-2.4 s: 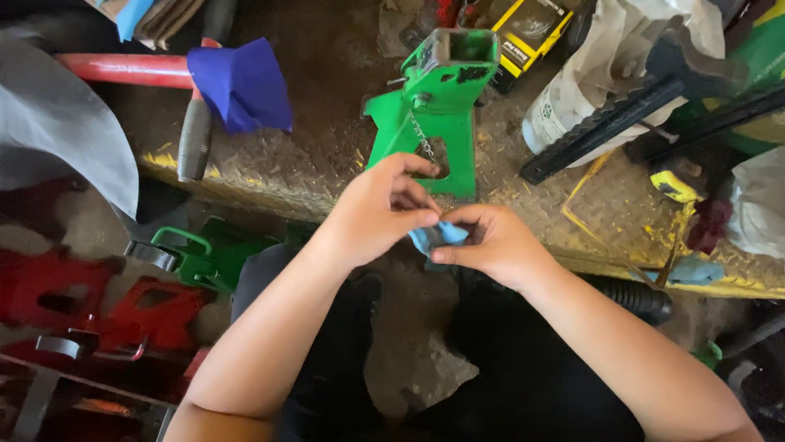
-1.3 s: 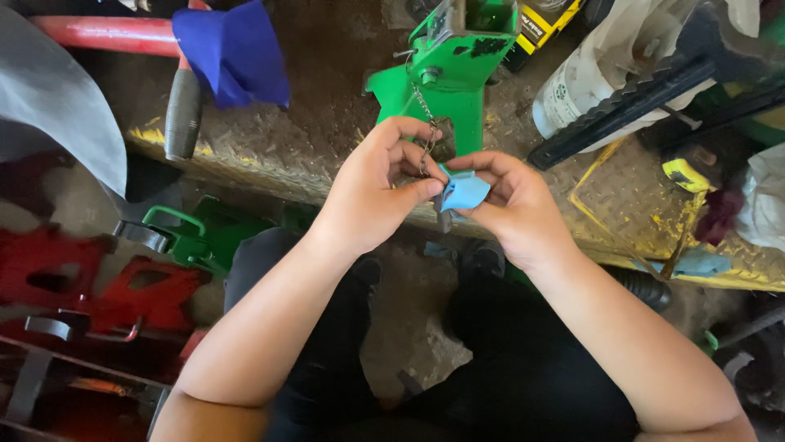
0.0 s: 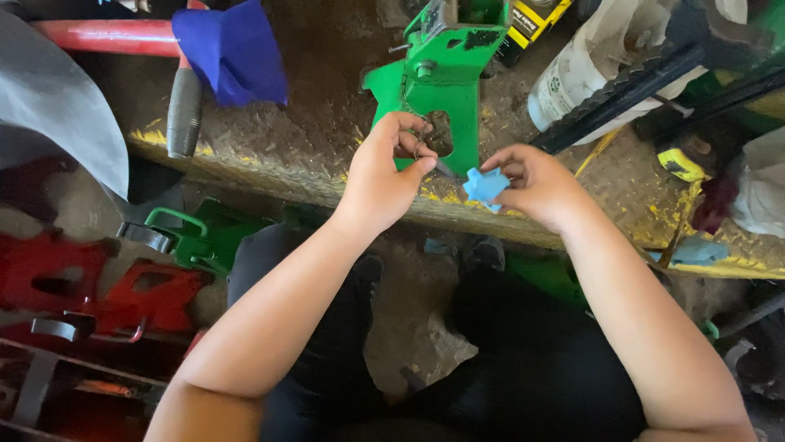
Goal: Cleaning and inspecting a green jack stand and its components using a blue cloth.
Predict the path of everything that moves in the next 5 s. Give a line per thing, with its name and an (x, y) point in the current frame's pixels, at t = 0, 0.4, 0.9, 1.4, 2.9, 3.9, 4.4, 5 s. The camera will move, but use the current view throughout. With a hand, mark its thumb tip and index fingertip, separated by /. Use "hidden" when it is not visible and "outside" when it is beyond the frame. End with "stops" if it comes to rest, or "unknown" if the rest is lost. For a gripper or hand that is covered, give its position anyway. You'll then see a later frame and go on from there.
light blue cloth: (486, 187) (486, 177) (448, 198) (464, 194) (480, 168) (469, 186) (467, 188) (474, 196)
purple cloth: (233, 55) (233, 55) (233, 55) (233, 55) (442, 230) (429, 215) (445, 229) (436, 214)
metal locking pin on a chain: (439, 166) (440, 166) (444, 178) (459, 182) (476, 160) (470, 172) (467, 174) (452, 183)
left hand: (431, 163)/(424, 130) (430, 168)/(419, 127) (440, 181)/(435, 140) (378, 136)/(365, 105) (440, 198)/(442, 201) (438, 218)/(435, 206) (435, 197)/(447, 193) (431, 190)/(435, 185)
right hand: (494, 203)/(485, 170) (497, 187)/(477, 157) (454, 211)/(438, 163) (471, 206)/(462, 156) (484, 177)/(485, 125) (472, 193)/(469, 152) (470, 201)/(466, 155) (460, 209)/(459, 165)

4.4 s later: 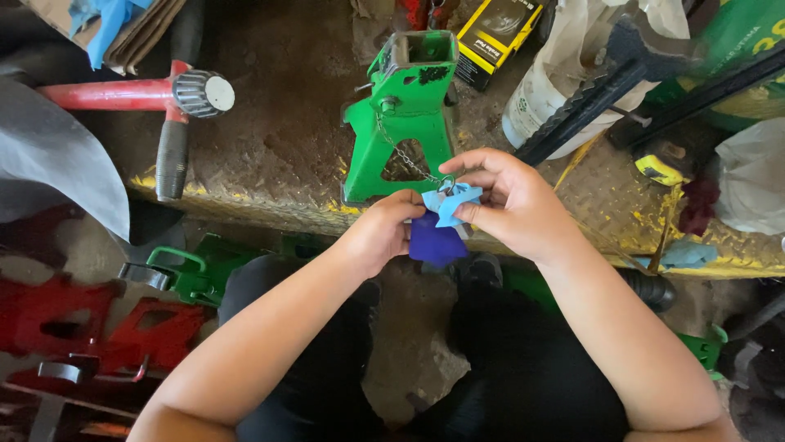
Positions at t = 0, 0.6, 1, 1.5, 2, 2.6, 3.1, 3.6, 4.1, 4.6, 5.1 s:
light blue cloth: (450, 201) (456, 209) (456, 200) (496, 189) (498, 228) (441, 250) (437, 268) (498, 234) (459, 247) (440, 280) (491, 227)
purple cloth: (435, 242) (423, 227) (414, 203) (455, 237) (456, 264) (448, 252) (437, 233) (458, 248) (449, 263) (438, 222) (440, 218)
metal locking pin on a chain: (449, 188) (436, 197) (431, 194) (437, 237) (440, 253) (421, 218) (426, 231) (434, 238) (437, 228) (430, 222) (434, 217)
left hand: (425, 211)/(436, 206) (418, 205)/(421, 200) (420, 191)/(434, 186) (413, 217)/(449, 217) (427, 249)/(463, 246) (430, 248)/(455, 237) (420, 238)/(442, 236) (436, 239)/(452, 233) (439, 247)/(453, 240) (424, 232)/(433, 216) (428, 219)/(431, 206)
right hand: (454, 213)/(447, 170) (444, 222)/(440, 180) (446, 215)/(446, 171) (494, 201)/(493, 165) (503, 241)/(490, 203) (463, 251)/(441, 231) (467, 276)/(441, 258) (512, 230)/(501, 209) (481, 253)/(460, 227) (467, 287)/(443, 271) (512, 231)/(510, 216)

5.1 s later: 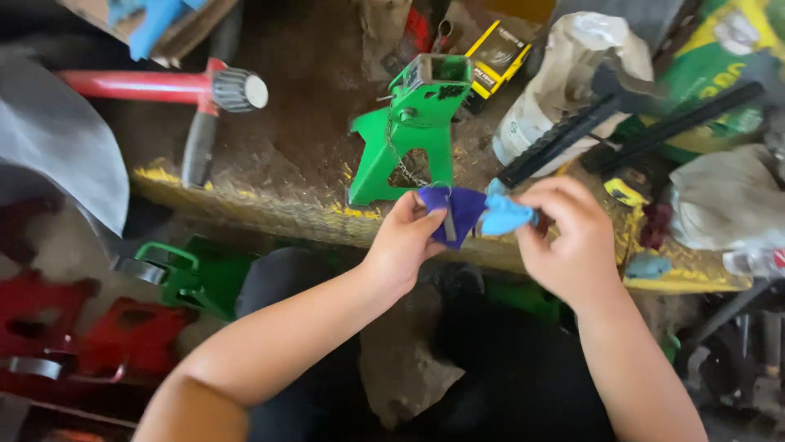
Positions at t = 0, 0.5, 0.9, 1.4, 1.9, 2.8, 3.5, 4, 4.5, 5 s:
light blue cloth: (504, 212) (476, 260) (485, 251) (449, 246) (448, 240) (450, 239) (469, 255) (466, 258) (456, 240) (460, 266)
purple cloth: (451, 212) (439, 216) (439, 224) (429, 234) (447, 222) (439, 227) (432, 244) (435, 231) (431, 241) (439, 239)
metal locking pin on a chain: (446, 211) (431, 215) (437, 220) (428, 210) (441, 215) (442, 216) (440, 233) (437, 224) (438, 217) (444, 230)
left hand: (442, 212)/(444, 202) (425, 209)/(425, 204) (430, 212)/(439, 205) (430, 239)/(441, 230) (439, 236)/(448, 227) (437, 239)/(433, 228) (434, 247)/(428, 240) (434, 235)/(427, 224) (436, 236)/(433, 237) (434, 236)/(433, 227)
right hand: (520, 216)/(520, 203) (489, 268)/(493, 251) (489, 258)/(498, 250) (466, 254)/(465, 238) (464, 249)/(458, 235) (465, 246)/(456, 226) (483, 264)/(479, 241) (479, 272)/(471, 250) (472, 254)/(462, 230) (476, 282)/(465, 262)

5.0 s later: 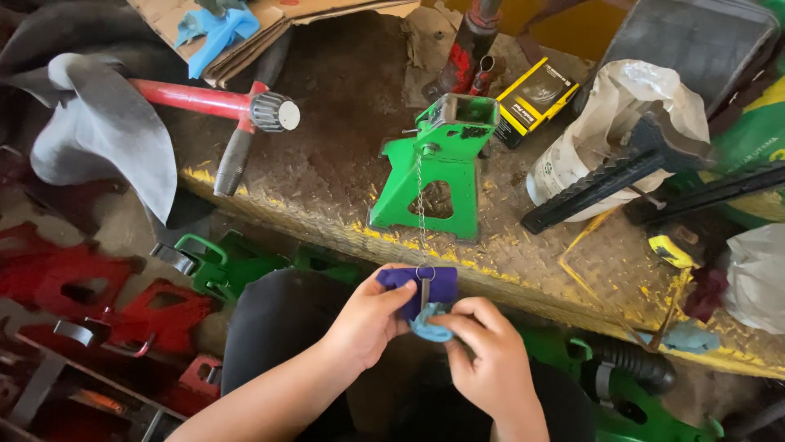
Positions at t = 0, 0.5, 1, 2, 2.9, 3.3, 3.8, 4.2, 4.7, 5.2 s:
light blue cloth: (430, 324) (429, 259) (423, 257) (391, 200) (393, 165) (389, 201) (385, 222) (398, 155) (373, 201) (379, 218)
metal locking pin on a chain: (424, 280) (424, 282) (411, 284) (403, 254) (411, 255) (405, 254) (403, 253) (406, 255) (397, 252) (396, 255)
left hand: (413, 285)/(413, 276) (409, 288)/(419, 275) (397, 274)/(417, 275) (404, 279)/(415, 276) (412, 282)/(420, 277) (406, 279)/(415, 273) stops
right hand: (447, 343)/(435, 321) (436, 272)/(444, 266) (422, 264)/(428, 261) (405, 204)/(409, 185) (409, 168)/(410, 159) (409, 202)/(408, 199) (403, 220)/(403, 215) (413, 160)/(415, 156) (391, 206)/(388, 197) (396, 216)/(395, 211)

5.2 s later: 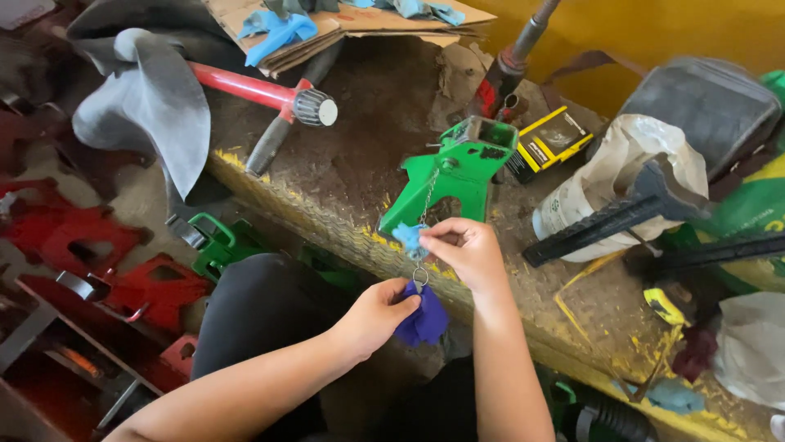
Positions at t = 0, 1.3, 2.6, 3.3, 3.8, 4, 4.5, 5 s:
light blue cloth: (411, 238) (422, 208) (434, 190) (419, 243) (436, 199) (439, 187) (416, 256) (435, 185)
right hand: (427, 240)/(427, 235) (436, 212)/(436, 208) (447, 199)/(447, 191) (437, 253)/(434, 246) (447, 206)/(448, 200) (446, 195)/(449, 189) (431, 264)/(429, 257) (449, 190)/(450, 184)

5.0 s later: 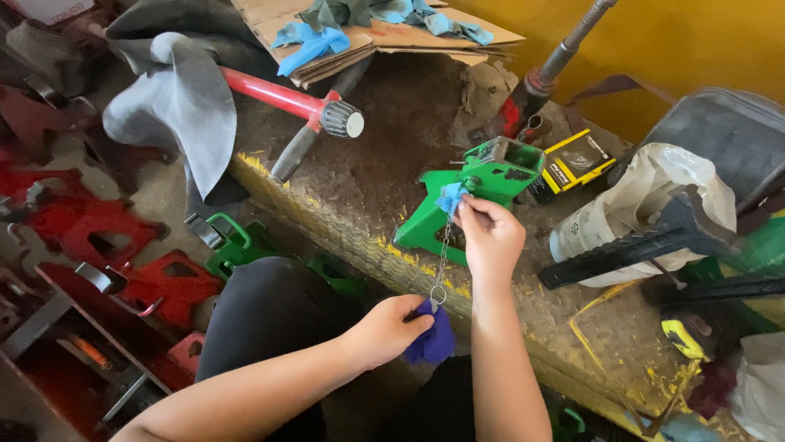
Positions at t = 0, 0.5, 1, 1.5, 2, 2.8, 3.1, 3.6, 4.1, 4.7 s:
light blue cloth: (450, 199) (421, 274) (446, 217) (425, 236) (431, 237) (420, 273) (421, 244) (426, 232) (425, 252) (428, 255)
right hand: (464, 205)/(465, 198) (440, 284)/(438, 277) (463, 220)/(463, 213) (448, 244)/(445, 234) (454, 234)/(450, 226) (444, 286)/(443, 278) (450, 245)/(446, 238) (448, 237)/(450, 233) (448, 248)/(445, 241) (450, 252)/(453, 248)

